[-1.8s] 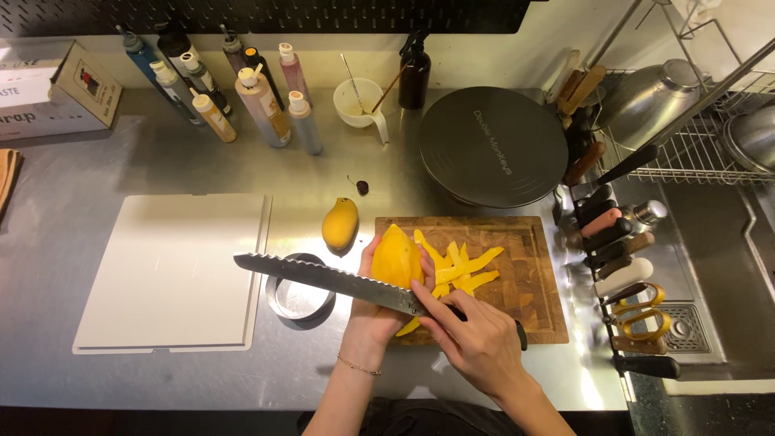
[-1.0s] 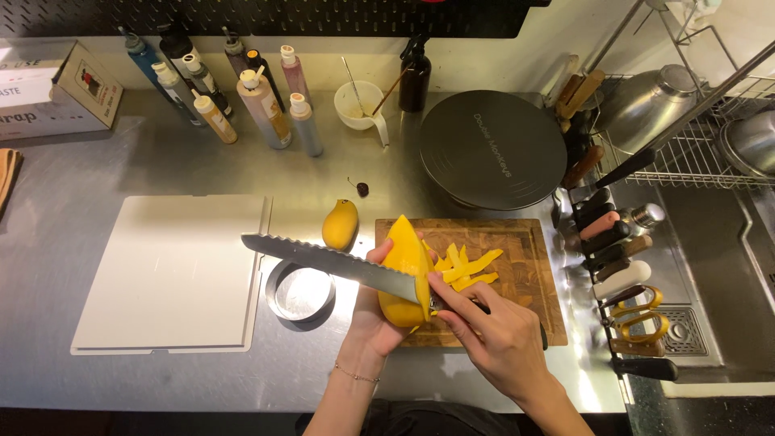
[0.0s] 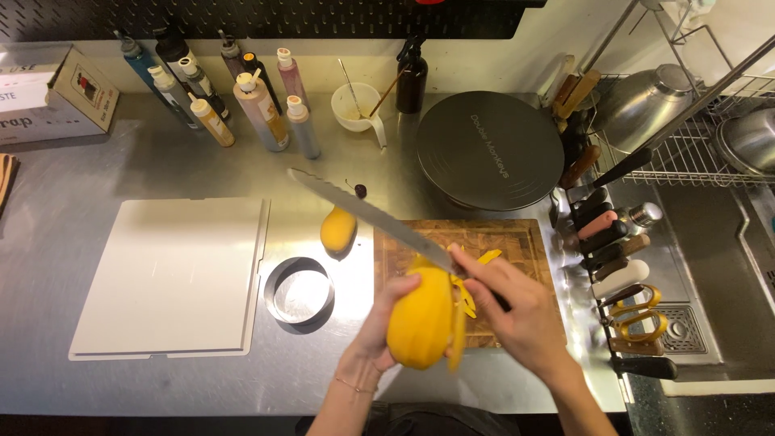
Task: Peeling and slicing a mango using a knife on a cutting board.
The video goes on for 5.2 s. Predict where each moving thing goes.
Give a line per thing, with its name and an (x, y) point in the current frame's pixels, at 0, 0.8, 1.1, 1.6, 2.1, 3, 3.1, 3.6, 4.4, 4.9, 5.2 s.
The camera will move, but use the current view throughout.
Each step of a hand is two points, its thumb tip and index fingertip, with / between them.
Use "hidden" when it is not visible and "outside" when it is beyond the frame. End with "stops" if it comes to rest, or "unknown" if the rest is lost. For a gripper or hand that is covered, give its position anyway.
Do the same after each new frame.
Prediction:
serrated knife with black handle: (409, 239) (387, 279) (387, 285) (391, 265) (404, 249) (491, 245) (499, 256) (504, 254) (515, 265) stops
large peeled mango: (421, 315) (406, 292) (406, 291) (405, 301) (415, 312) (393, 235) (391, 231) (386, 226) (376, 231) stops
large bunch of mango peels: (467, 279) (467, 279) (467, 279) (467, 279) (467, 279) (467, 279) (467, 279) (467, 279) (467, 279) (563, 260) (520, 308)
single mango peel strip: (458, 333) (459, 397) (459, 397) (459, 397) (459, 397) (459, 397) (459, 397) (459, 397) hidden hidden hidden
left hand: (411, 274)/(448, 270) (400, 251)/(452, 249) (399, 251)/(449, 246) (386, 251)/(443, 250) (410, 269)/(447, 263) (403, 246)/(391, 210) (405, 240)/(388, 206) (406, 234)/(388, 203) (424, 275)/(413, 253) (443, 284)/(430, 245) (454, 293)/(416, 243)
right hand: (466, 286)/(457, 248) (448, 317)/(441, 276) (448, 318)/(439, 279) (448, 304)/(437, 267) (451, 290)/(444, 254) (497, 292)/(522, 256) (514, 299)/(534, 267) (515, 284)/(534, 258) (464, 327)/(466, 322) (495, 308)/(502, 302) outside

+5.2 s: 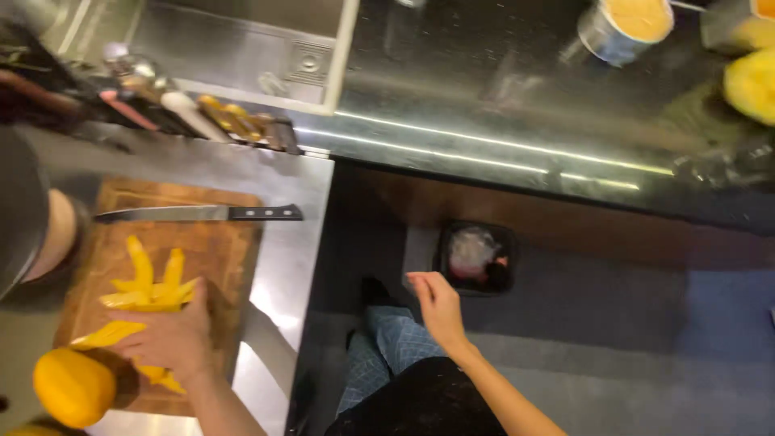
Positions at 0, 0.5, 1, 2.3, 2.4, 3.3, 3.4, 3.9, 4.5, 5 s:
large bunch of mango peels: (148, 297) (150, 271) (26, 315) (101, 267) (108, 259) (127, 241) (145, 221) (401, 242) (375, 241) (375, 241)
small bunch of mango peel strips: hidden hidden hidden hidden hidden (126, 271) (126, 271) (126, 271) (126, 271) (87, 296)
left hand: (204, 284)/(102, 317) (190, 284)/(116, 296) (104, 337)/(28, 382) (113, 266)/(10, 314) (119, 267)/(41, 295) (54, 264)/(49, 238) (69, 248)/(67, 221) (373, 245)/(375, 230) (292, 250)/(283, 246) (121, 308)/(92, 309)
right hand: (417, 279)/(411, 275) (577, 335)/(564, 327) (445, 263)/(432, 253) (115, 265)/(101, 261) (154, 266)/(142, 265) (326, 190)/(315, 186) (346, 191)/(337, 186) (493, 196)/(484, 185) (413, 197)/(400, 190) (118, 256)/(109, 237)

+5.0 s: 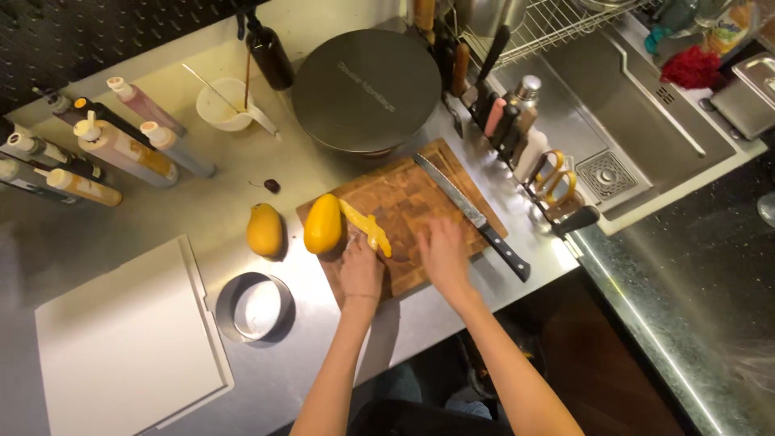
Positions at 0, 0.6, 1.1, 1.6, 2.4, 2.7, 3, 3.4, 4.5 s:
serrated knife with black handle: (472, 214) (472, 214) (472, 214) (472, 214) (501, 237) (525, 242) (443, 196) (390, 244) (376, 240)
large peeled mango: (323, 224) (323, 224) (323, 224) (377, 222) (383, 232) (380, 252) (378, 254) (370, 248) (378, 242)
small bunch of mango peel strips: (367, 228) (365, 210) (569, 320) (560, 349) hidden hidden hidden hidden hidden
left hand: (375, 251)/(363, 238) (364, 242)/(357, 220) (343, 243)/(342, 229) (382, 211)/(369, 213) (398, 244)/(365, 231) (378, 241)/(378, 245) (345, 241)/(391, 228) (315, 233)/(366, 213) (329, 225)/(354, 209)
right hand: (423, 229)/(429, 215) (367, 225)/(377, 220) (574, 330)/(566, 331) (642, 363)/(646, 358) (526, 280)/(537, 245) (529, 299)/(528, 282) (472, 268)/(466, 249) (446, 293)/(434, 260) (420, 293)/(415, 248)

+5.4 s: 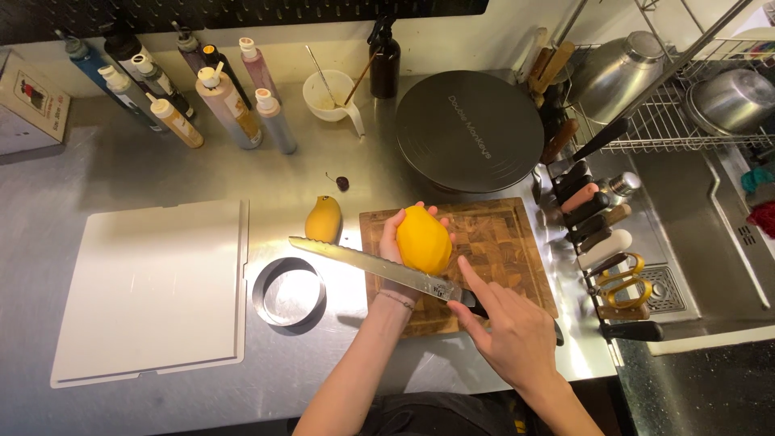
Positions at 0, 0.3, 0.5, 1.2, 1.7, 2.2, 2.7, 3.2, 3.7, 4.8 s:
serrated knife with black handle: (418, 282) (420, 281) (417, 277) (443, 280) (457, 283) (452, 285) (454, 284) (462, 276) (471, 268) (478, 256)
large peeled mango: (424, 240) (425, 241) (428, 245) (434, 254) (425, 252) (438, 262) (448, 273) (436, 262) (429, 250) (434, 263)
left hand: (402, 210)/(418, 205) (404, 213)/(419, 207) (408, 217)/(423, 208) (405, 221)/(435, 207) (398, 219)/(430, 204) (418, 225)/(450, 215) (432, 233)/(466, 225) (419, 226)/(446, 209) (411, 212)/(441, 197) (419, 225)/(454, 207)
right hand: (452, 305)/(464, 258) (452, 304)/(463, 255) (449, 300)/(457, 249) (475, 304)/(478, 249) (493, 307)/(498, 255) (483, 306)/(487, 254) (490, 310)/(493, 254) (500, 303)/(505, 248) (503, 297)/(516, 248) (514, 288)/(528, 239)

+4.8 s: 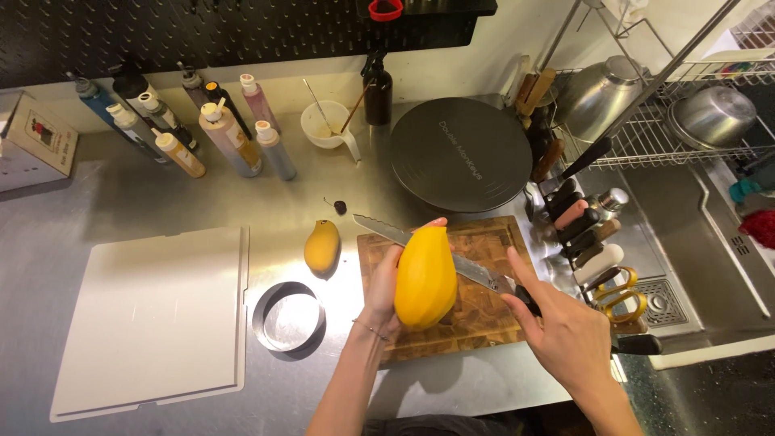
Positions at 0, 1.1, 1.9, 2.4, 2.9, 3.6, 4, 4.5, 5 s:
serrated knife with black handle: (466, 268) (472, 239) (508, 255) (427, 277) (416, 287) (409, 292) (410, 287) (430, 292) (439, 298)
large peeled mango: (425, 277) (455, 306) (416, 265) (406, 259) (412, 255) (409, 257) (423, 262) (419, 265) (428, 274)
left hand: (408, 241)/(441, 222) (445, 307)/(473, 291) (398, 243)/(428, 251) (391, 239)/(412, 217) (398, 232)/(415, 217) (398, 229)/(420, 221) (408, 235)/(428, 218) (400, 231)/(421, 212) (408, 235)/(434, 216)
right hand: (502, 296)/(512, 248) (492, 272)/(521, 232) (499, 300)/(484, 296) (420, 304)/(430, 277) (457, 314)/(460, 268) (448, 318)/(451, 268) (448, 312)/(451, 261) (466, 317)/(471, 266) (477, 322)/(483, 271)

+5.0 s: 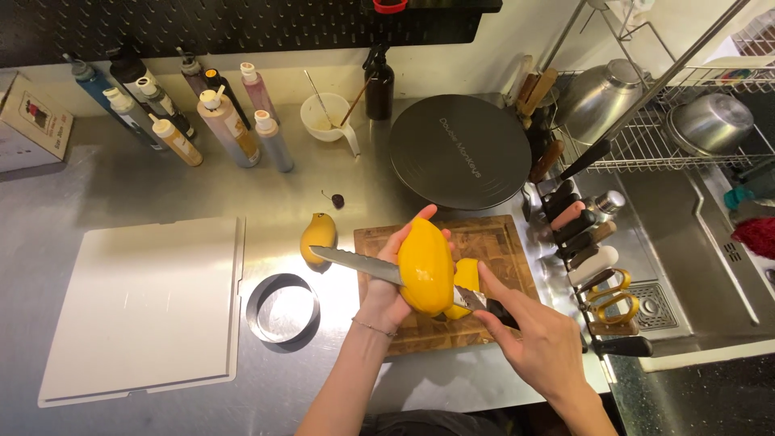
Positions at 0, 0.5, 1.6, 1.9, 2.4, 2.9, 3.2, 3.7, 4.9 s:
serrated knife with black handle: (438, 291) (431, 274) (450, 269) (461, 273) (451, 257) (453, 244) (465, 250) (457, 237) (501, 216)
large peeled mango: (426, 266) (437, 268) (424, 257) (414, 263) (422, 253) (431, 252) (421, 255) (431, 258) (409, 265)
left hand: (407, 226)/(433, 208) (419, 232)/(443, 215) (408, 219)/(434, 198) (401, 220)/(432, 204) (400, 218)/(431, 198) (408, 212)/(439, 193) (404, 218)/(434, 196) (393, 242)/(441, 231) (414, 262)/(422, 263)
right hand: (476, 315)/(483, 264) (464, 301)/(473, 249) (482, 297)/(491, 248) (495, 299)/(502, 246) (478, 282)/(489, 234) (489, 275)/(499, 226) (503, 283)/(514, 235) (491, 267)/(510, 219) (520, 273)/(510, 258)

